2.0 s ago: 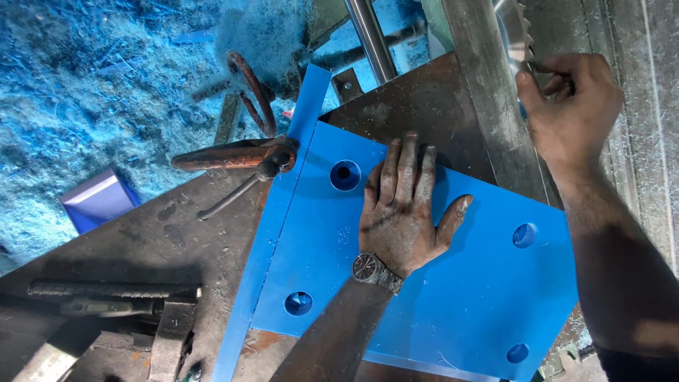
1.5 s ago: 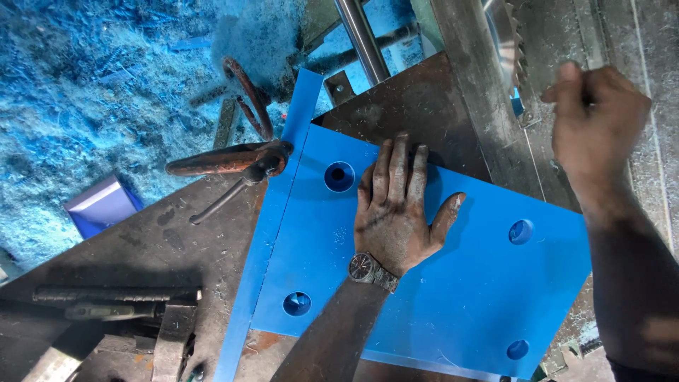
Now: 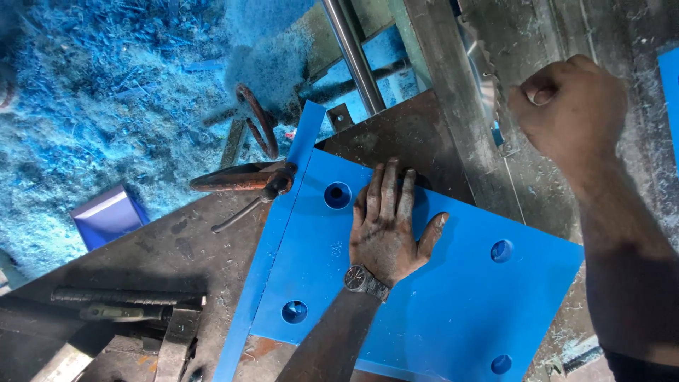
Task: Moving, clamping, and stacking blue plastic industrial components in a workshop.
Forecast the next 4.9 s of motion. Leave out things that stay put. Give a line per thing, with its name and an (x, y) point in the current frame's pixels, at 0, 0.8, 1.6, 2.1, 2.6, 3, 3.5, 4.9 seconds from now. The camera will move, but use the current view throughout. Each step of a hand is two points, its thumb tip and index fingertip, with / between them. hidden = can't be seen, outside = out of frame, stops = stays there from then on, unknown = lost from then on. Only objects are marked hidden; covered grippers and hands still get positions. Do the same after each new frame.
circular saw blade: (485, 80) (482, 63) (475, 92) stops
left hand: (446, 215)/(411, 171) (447, 214)/(412, 170) (457, 216)/(420, 171) outside outside outside outside outside
right hand: (520, 92)/(535, 93) (502, 89)/(516, 91) (574, 61)/(542, 102) outside unknown

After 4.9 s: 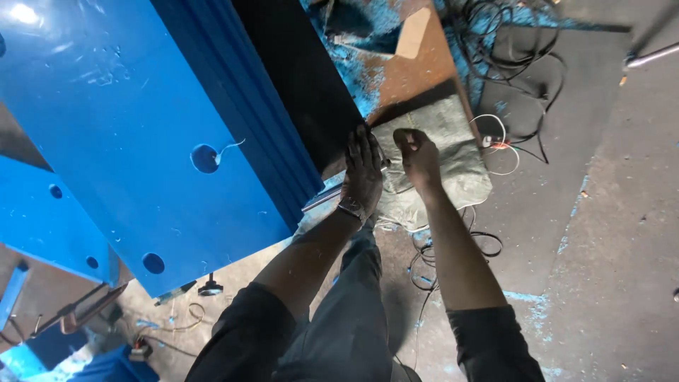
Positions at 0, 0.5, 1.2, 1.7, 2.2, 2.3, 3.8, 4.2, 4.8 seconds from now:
left hand: (378, 163)/(374, 136) (380, 165)/(374, 134) (373, 176)/(364, 129) (377, 175)/(378, 150) (383, 153)/(377, 133) (390, 180)/(382, 150) unknown
right hand: (391, 134)/(398, 133) (350, 206)/(366, 206) (367, 66)/(360, 81) (374, 70)/(365, 82) (373, 64)/(367, 74) (394, 71)/(392, 92) unknown

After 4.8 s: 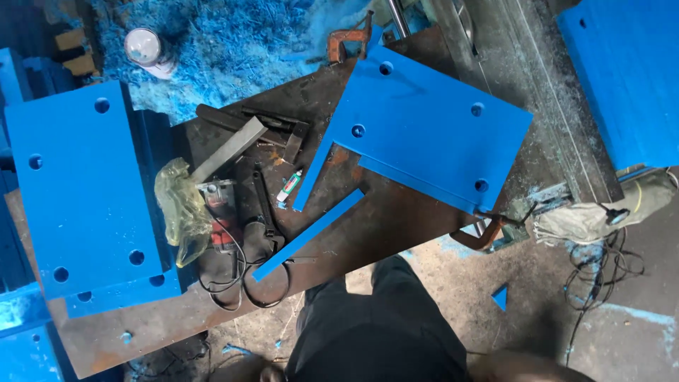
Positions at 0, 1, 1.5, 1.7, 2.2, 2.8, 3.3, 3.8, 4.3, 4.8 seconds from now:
rusty steel sliding saw table: (318, 202) (318, 202) (318, 202) (318, 202) (318, 202) (368, 214) (364, 207) (364, 199) (362, 186) (361, 180)
left hand: (279, 343)/(280, 324) (369, 178)/(366, 143) (369, 175)/(367, 136) (369, 175)/(364, 136) (364, 175)/(357, 139) (364, 178)/(356, 144) (363, 173)/(353, 138) (369, 162)/(357, 129) (365, 148)/(354, 115) (362, 138)/(352, 105)
right hand: (469, 378)/(474, 373) (448, 207)/(464, 184) (438, 201)/(461, 172) (440, 200)/(460, 172) (452, 199)/(460, 169) (453, 205)/(459, 174) (458, 194)/(459, 164) (436, 193)/(461, 161) (437, 178)/(458, 148) (433, 167)/(457, 136)

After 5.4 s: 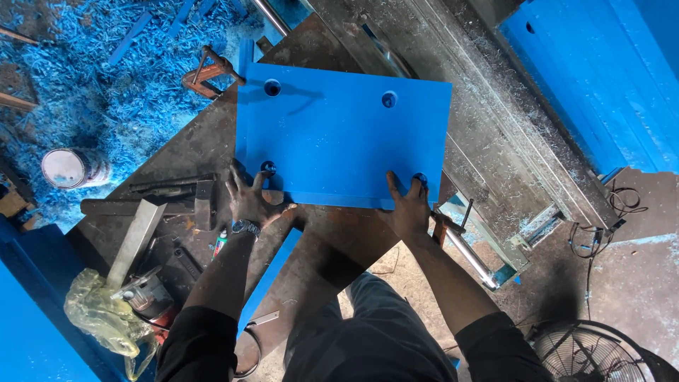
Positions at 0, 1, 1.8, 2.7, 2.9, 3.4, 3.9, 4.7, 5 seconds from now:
long blue plastic strip: (265, 283) (265, 283) (265, 283) (265, 283) (265, 283) (265, 283) (265, 283) (115, 163) (159, 199)
rusty steel sliding saw table: (308, 236) (289, 216) (253, 186) (202, 130) (187, 111) (149, 77) (151, 81) (143, 80) (134, 77)
left hand: (289, 207)/(267, 175) (267, 185)/(245, 153) (232, 152)/(207, 121) (171, 86)/(143, 54) (152, 64)/(123, 31) (100, 16)/outside (104, 23)/outside (109, 34)/outside (103, 25)/outside
right hand: (377, 207)/(390, 171) (359, 187)/(371, 148) (329, 160)/(337, 117) (276, 100)/(284, 54) (263, 86)/(271, 38) (237, 46)/outside (121, 133)/(120, 107) (102, 107)/(99, 101) (171, 158)/(182, 152)

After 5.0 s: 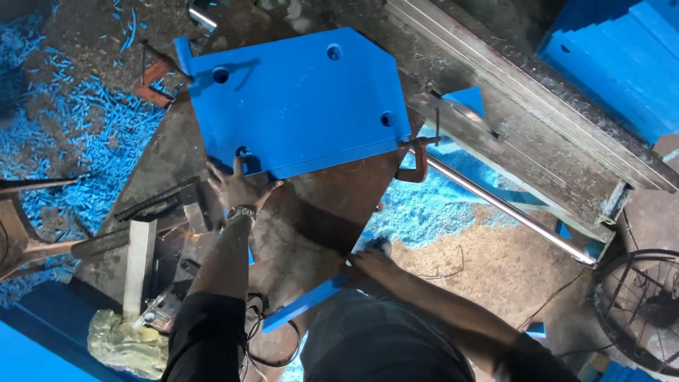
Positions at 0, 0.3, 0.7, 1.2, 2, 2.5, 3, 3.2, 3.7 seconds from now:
long blue plastic strip: (313, 299) (367, 287) (396, 292) (406, 305) (488, 354) (531, 344) (672, 260) outside outside
left hand: (275, 186)/(245, 163) (272, 183)/(244, 161) (280, 183)/(236, 152) (385, 270)/(378, 258) (536, 355)/(531, 342) (671, 341)/(664, 329) outside outside outside
right hand: (353, 271)/(354, 261) (420, 303)/(408, 277) (439, 307)/(445, 307) (450, 342)/(466, 338) outside (576, 364)/(570, 372) outside outside outside

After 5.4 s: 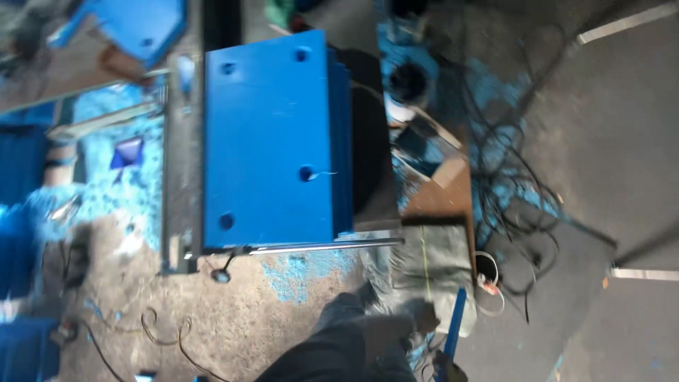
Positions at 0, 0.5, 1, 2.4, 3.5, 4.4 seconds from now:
long blue plastic strip: (452, 334) (453, 336) (454, 337) (419, 349) (313, 351) (326, 380)
left hand: (410, 269)/(400, 271) (370, 325)/(366, 320) (356, 337)/(352, 336) (354, 350)/(347, 344) (306, 348)/(316, 347) outside

